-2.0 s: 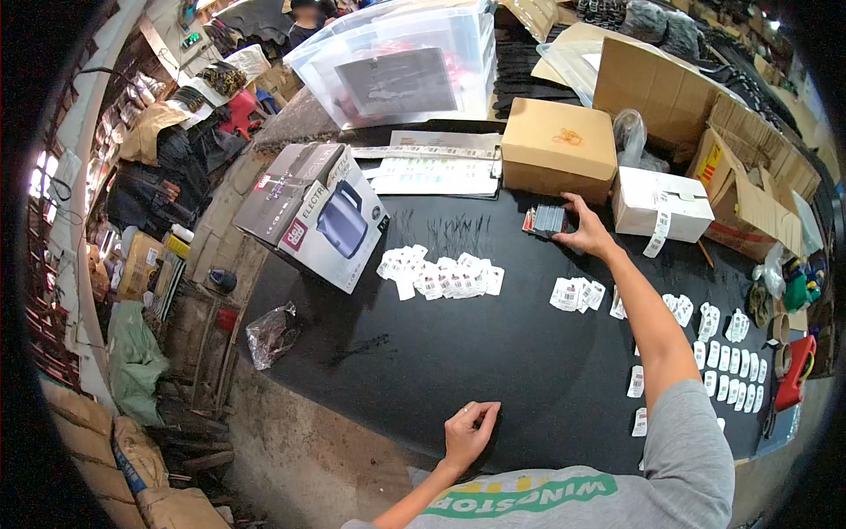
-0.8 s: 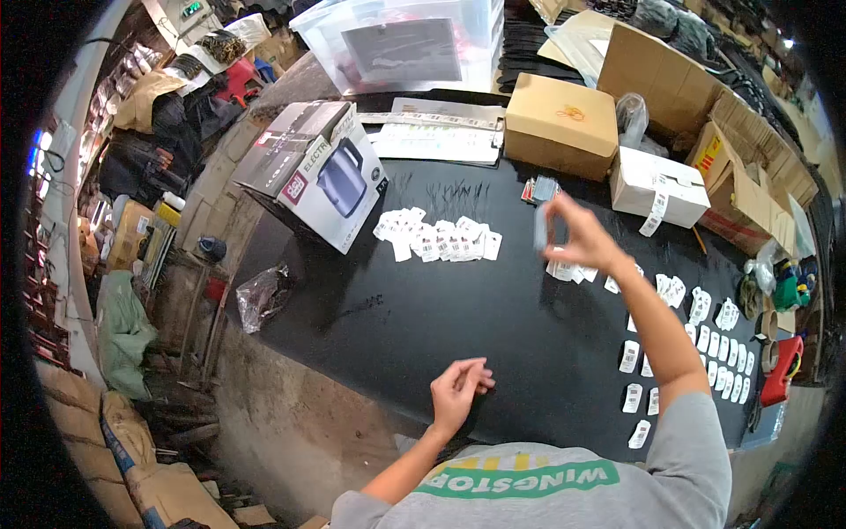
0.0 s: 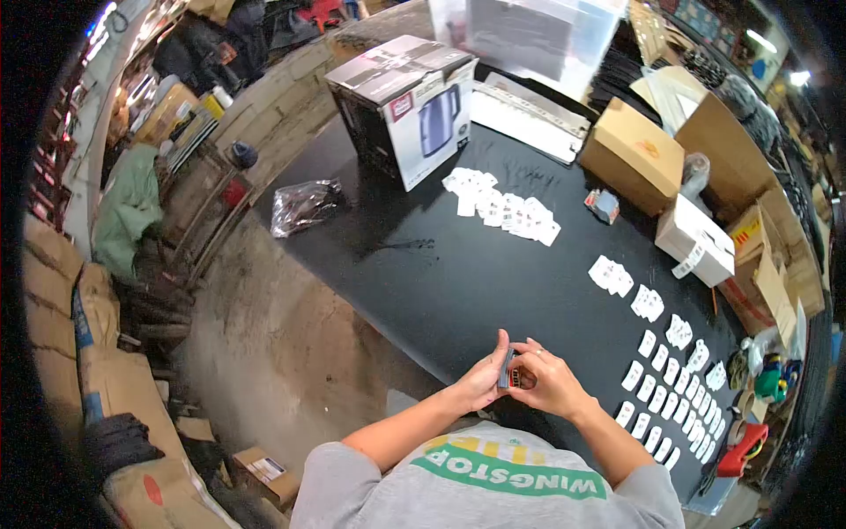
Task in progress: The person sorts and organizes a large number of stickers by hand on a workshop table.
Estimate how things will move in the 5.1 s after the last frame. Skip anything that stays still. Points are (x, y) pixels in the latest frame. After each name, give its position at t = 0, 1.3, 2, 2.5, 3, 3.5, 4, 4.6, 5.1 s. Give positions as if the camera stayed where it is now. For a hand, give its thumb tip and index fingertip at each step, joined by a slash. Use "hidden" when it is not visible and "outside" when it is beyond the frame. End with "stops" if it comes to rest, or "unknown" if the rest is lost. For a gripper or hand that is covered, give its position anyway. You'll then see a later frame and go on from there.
stack of black and red printed cards: (509, 370) (476, 366) (463, 364) (463, 360) (463, 359) (464, 358) (463, 185) (481, 188) (484, 210)
bunch of thin black tag fasteners: (407, 246) (407, 246) (384, 245) (383, 250) (360, 232) hidden hidden hidden hidden
left hand: (500, 332)/(533, 351) (455, 327)/(498, 341) (469, 350)/(489, 343) (465, 350)/(488, 342) (470, 350)/(492, 345) (471, 347)/(490, 349) (477, 182)/(463, 176) (493, 189)/(478, 179) (497, 211)/(478, 197)
right hand: (510, 390)/(514, 370) (478, 383)/(476, 360) (395, 255)/(400, 234) (399, 250)/(398, 240) (379, 233)/(378, 221) (563, 198)/(574, 193) (526, 223)/(552, 206) (512, 209)/(528, 192) (507, 226)/(516, 204)

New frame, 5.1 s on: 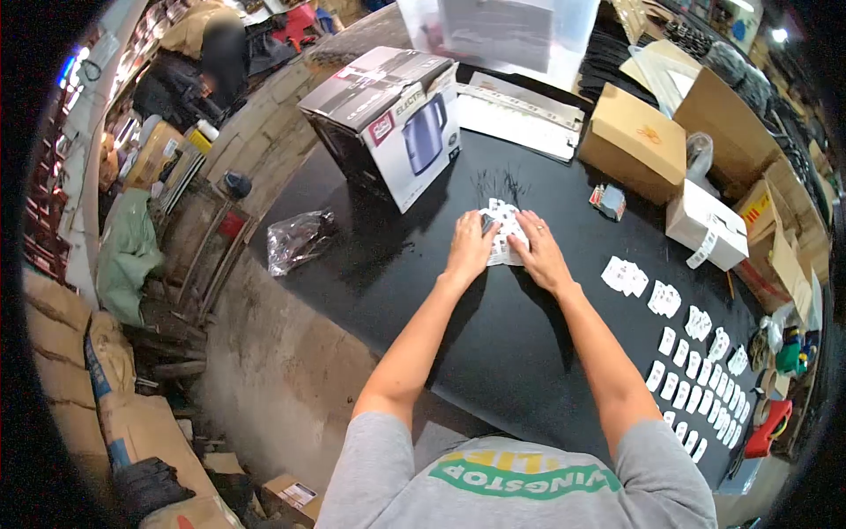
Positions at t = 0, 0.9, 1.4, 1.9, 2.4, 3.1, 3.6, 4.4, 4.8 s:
stack of black and red printed cards: (485, 225) (451, 294) (398, 336) (430, 366) (423, 372) (449, 356) (504, 360) (521, 368) (521, 378)
pile of white barcode tags: (504, 233) (473, 290) (477, 297) stops
white barcode tag with string: hidden hidden hidden hidden hidden (520, 277) (537, 336) (551, 393) (553, 393)
left hand: (499, 225)/(478, 211) (464, 286)/(457, 291) (401, 319)/(415, 315) (436, 355)/(451, 345) (433, 361)/(444, 352) (464, 351)/(468, 344) (527, 362)/(521, 357) (541, 369)/(541, 361) (533, 373)/(540, 362)
right hand: (511, 239)/(518, 214) (482, 300)/(478, 271) (494, 275)/(494, 271) (441, 274)/(441, 268) (433, 267)/(442, 260) (548, 274)/(535, 245) (554, 367)/(554, 369) (554, 368)/(553, 372) (559, 368)/(558, 366)

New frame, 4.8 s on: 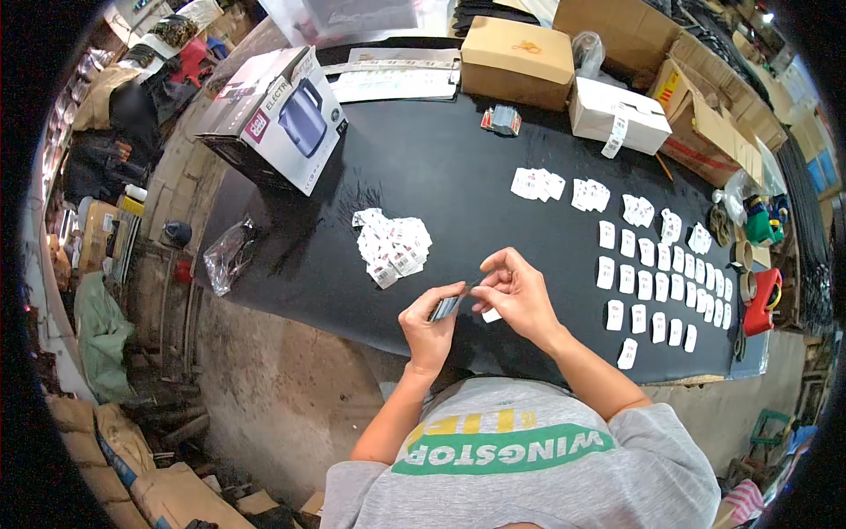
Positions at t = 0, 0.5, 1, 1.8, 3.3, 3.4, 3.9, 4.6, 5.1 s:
stack of black and red printed cards: (447, 307) (466, 305) (467, 306) (462, 313) (385, 318) (385, 314) (408, 295) (396, 245) (394, 251)
white barcode tag with string: (490, 315) (479, 315) (476, 314) (509, 297) stops
white barcode tag with string: hidden hidden hidden hidden (415, 263) (419, 258) (454, 246) (448, 235) (442, 175)
white barcode tag with string: hidden hidden hidden hidden hidden hidden (454, 252) (444, 230) (444, 230)
black and red printed card: hidden (486, 286) (482, 289) (494, 316) (494, 307) stops
left hand: (458, 298)/(459, 285) (470, 294)/(475, 284) (471, 292)/(477, 282) (491, 317)/(488, 307) (389, 308)/(398, 293) (389, 303)/(398, 288) (417, 289)/(424, 275) (405, 241)/(408, 229) (404, 242)/(408, 232)
right hand: (479, 285)/(479, 284) (490, 294)/(481, 277) (495, 285)/(488, 283) (505, 222)/(506, 228) (406, 249)/(420, 246) (413, 244)/(425, 244) (452, 227)/(450, 221) (442, 220)/(442, 218) (445, 156)/(444, 156)

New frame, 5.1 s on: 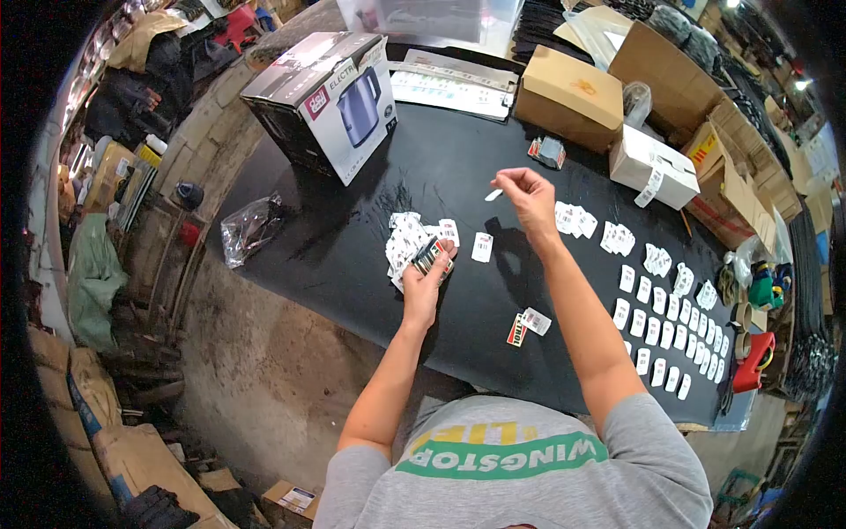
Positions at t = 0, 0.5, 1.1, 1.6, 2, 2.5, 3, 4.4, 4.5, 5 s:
stack of black and red printed cards: (431, 259) (457, 284) (459, 310) (476, 297) (477, 303) (478, 310) (516, 319) (438, 310) (438, 305) (437, 298)
white barcode tag with string: (493, 194) (496, 279) (552, 294) (534, 339) (530, 339) (535, 338) (563, 320) (546, 315) stops
white barcode tag with string: (482, 247) (482, 247) (482, 247) (482, 247) (482, 247) (482, 247) (482, 247) (488, 245) (494, 243) (486, 339)
black and red printed card: hidden hidden hidden hidden hidden (504, 299) (541, 318) (518, 330) stops
left hand: (444, 252)/(448, 243) (469, 274)/(476, 260) (479, 302)/(486, 294) (500, 297)/(496, 293) (498, 302)/(492, 296) (498, 305)/(497, 295) (534, 319)/(531, 314) (453, 303)/(455, 296) (455, 301)/(455, 293) (461, 293)/(453, 289)
right hand: (500, 177)/(498, 177) (495, 250)/(489, 248) (550, 253)/(545, 255) (514, 300)/(515, 302) (515, 302)/(518, 303) (519, 301)/(518, 298) (576, 283)/(567, 285) (462, 189)/(464, 184) (474, 185)/(474, 178) (471, 290)/(469, 289)

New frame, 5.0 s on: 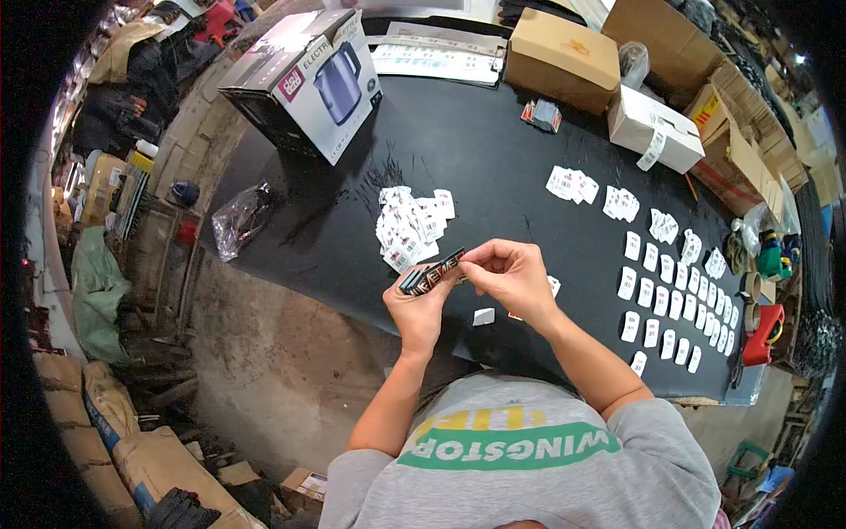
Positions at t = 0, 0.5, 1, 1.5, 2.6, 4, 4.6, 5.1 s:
stack of black and red printed cards: (430, 275) (429, 277) (428, 290) (457, 292) (464, 311) (421, 279) (463, 282) (457, 312)
white barcode tag with string: (484, 316) (466, 310) (477, 318) (470, 296) (543, 290) stops
white barcode tag with string: (444, 204) (444, 204) (444, 204) (444, 204) (444, 204) hidden (497, 294) (522, 278)
black and red printed card: hidden hidden (453, 270) (478, 275) (509, 306) stops
black and red printed card: hidden hidden hidden hidden hidden (443, 264) (492, 268) (497, 299)
left hand: (455, 269)/(446, 264) (454, 272)/(450, 269) (447, 275)/(444, 267) (461, 278)/(469, 263) (473, 300)/(478, 294) (443, 270)/(436, 259) (479, 273)/(484, 262) (482, 312)/(477, 303)
right hand: (464, 264)/(463, 264) (461, 269)/(460, 269) (466, 271)/(464, 273) (493, 261)/(482, 262) (467, 186)/(475, 180) (455, 255)/(454, 248) (518, 190)/(515, 198) (508, 211)/(513, 216)

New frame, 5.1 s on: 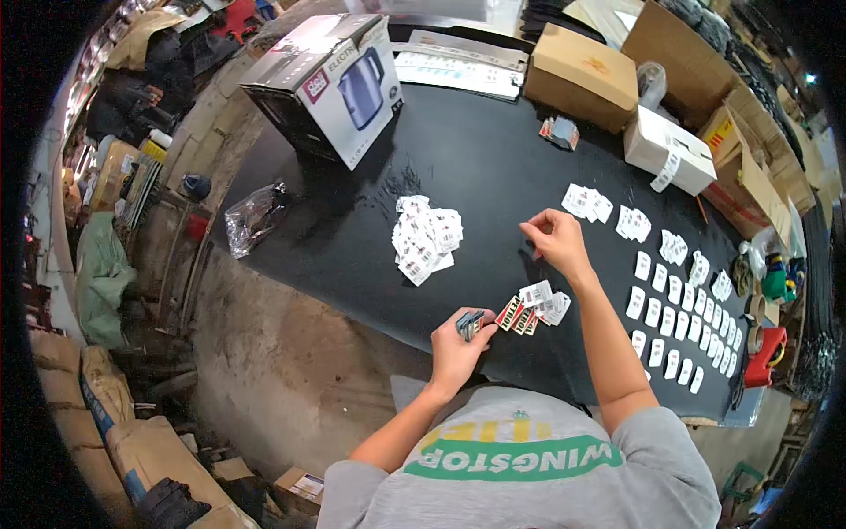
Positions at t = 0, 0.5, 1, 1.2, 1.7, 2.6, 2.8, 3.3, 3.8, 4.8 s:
stack of black and red printed cards: (469, 324) (444, 317) (428, 309) (432, 305) (410, 290) (424, 297) (452, 295) (501, 318) (462, 326) (436, 282)
white barcode tag with string: hidden hidden hidden hidden hidden hidden (548, 323) (537, 299) (534, 293) hidden
white barcode tag with string: hidden hidden (452, 193) (474, 159) (473, 150) stops
white barcode tag with string: hidden hidden (455, 213) (464, 182) (473, 179) (488, 173) (488, 173) (488, 173) (488, 173) (473, 338)
black and red printed card: hidden hidden hidden hidden hidden (450, 277) (470, 274) (521, 311) (506, 311) (506, 311)
left hand: (494, 325)/(489, 316) (449, 307)/(458, 294) (436, 298)/(446, 284) (443, 295)/(450, 281) (427, 278)/(426, 267) (450, 281)/(443, 274) (458, 279)/(460, 268) (526, 325)/(515, 319) (490, 324)/(481, 322) (458, 276)/(451, 268)
right hand: (524, 227)/(528, 232) (429, 162)/(441, 158) (431, 124)/(430, 126) (434, 106)/(430, 103) (449, 199)/(444, 194) (464, 273)/(462, 265) (485, 266)/(479, 262) (551, 226)/(551, 235) (502, 211)/(508, 196) (474, 271)/(474, 270)

